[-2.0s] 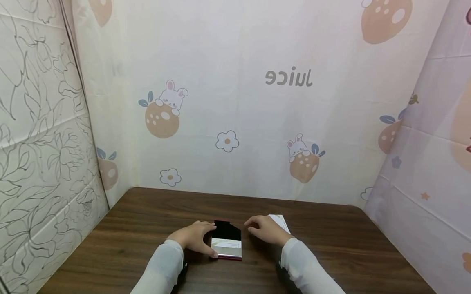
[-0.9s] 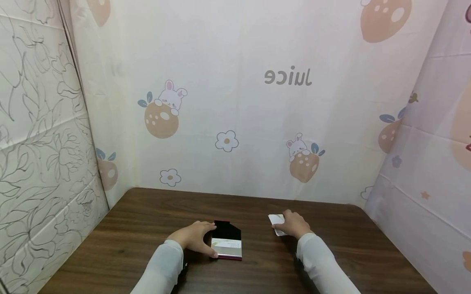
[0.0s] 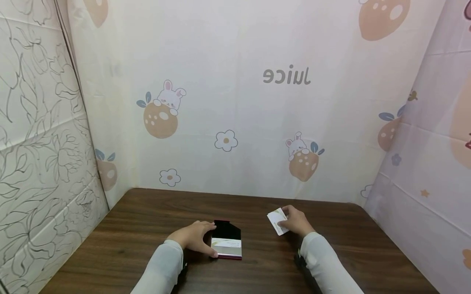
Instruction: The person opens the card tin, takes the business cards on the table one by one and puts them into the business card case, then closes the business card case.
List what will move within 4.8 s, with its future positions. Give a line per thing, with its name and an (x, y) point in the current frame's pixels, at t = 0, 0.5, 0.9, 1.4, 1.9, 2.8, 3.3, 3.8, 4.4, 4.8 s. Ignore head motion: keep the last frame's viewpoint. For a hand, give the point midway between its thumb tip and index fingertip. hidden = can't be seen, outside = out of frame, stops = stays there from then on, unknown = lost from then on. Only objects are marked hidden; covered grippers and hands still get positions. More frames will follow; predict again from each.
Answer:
white business card: (279, 221) (280, 220) (283, 218) (279, 215) (270, 215) (236, 225) (227, 231) (226, 238) (225, 242) (225, 243)
right hand: (289, 219) (292, 219) (295, 216) (290, 212) (282, 210) (246, 219) (238, 226) (237, 234) (236, 243) (237, 243)

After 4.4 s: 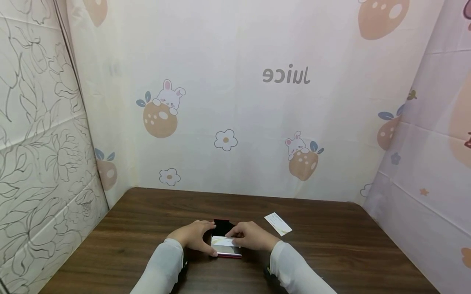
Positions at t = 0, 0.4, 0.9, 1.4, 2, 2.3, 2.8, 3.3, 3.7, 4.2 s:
right hand: (236, 242) (237, 242) (242, 237) (265, 227) (284, 225) (288, 226) (288, 226) (287, 223) (288, 216) (282, 215)

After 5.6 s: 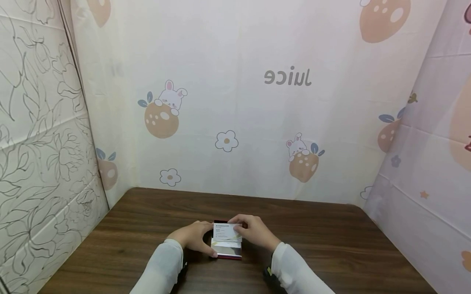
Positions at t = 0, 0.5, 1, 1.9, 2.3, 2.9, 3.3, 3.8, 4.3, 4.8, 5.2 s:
white business card: (227, 233) (227, 235) (226, 237) (225, 242) stops
right hand: (239, 227) (238, 230) (238, 235) (239, 241) (239, 243) (243, 244) (246, 247) (246, 251) stops

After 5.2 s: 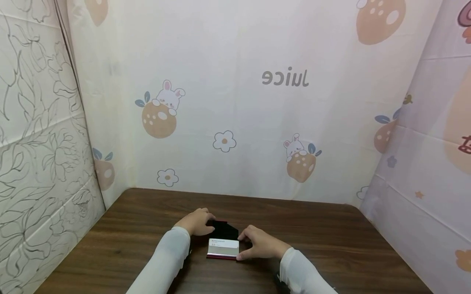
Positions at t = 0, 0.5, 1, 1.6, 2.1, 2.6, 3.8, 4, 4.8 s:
left hand: (221, 226) (222, 224) (222, 222) (223, 229) (224, 239) (226, 247) (222, 251) (222, 251) unknown

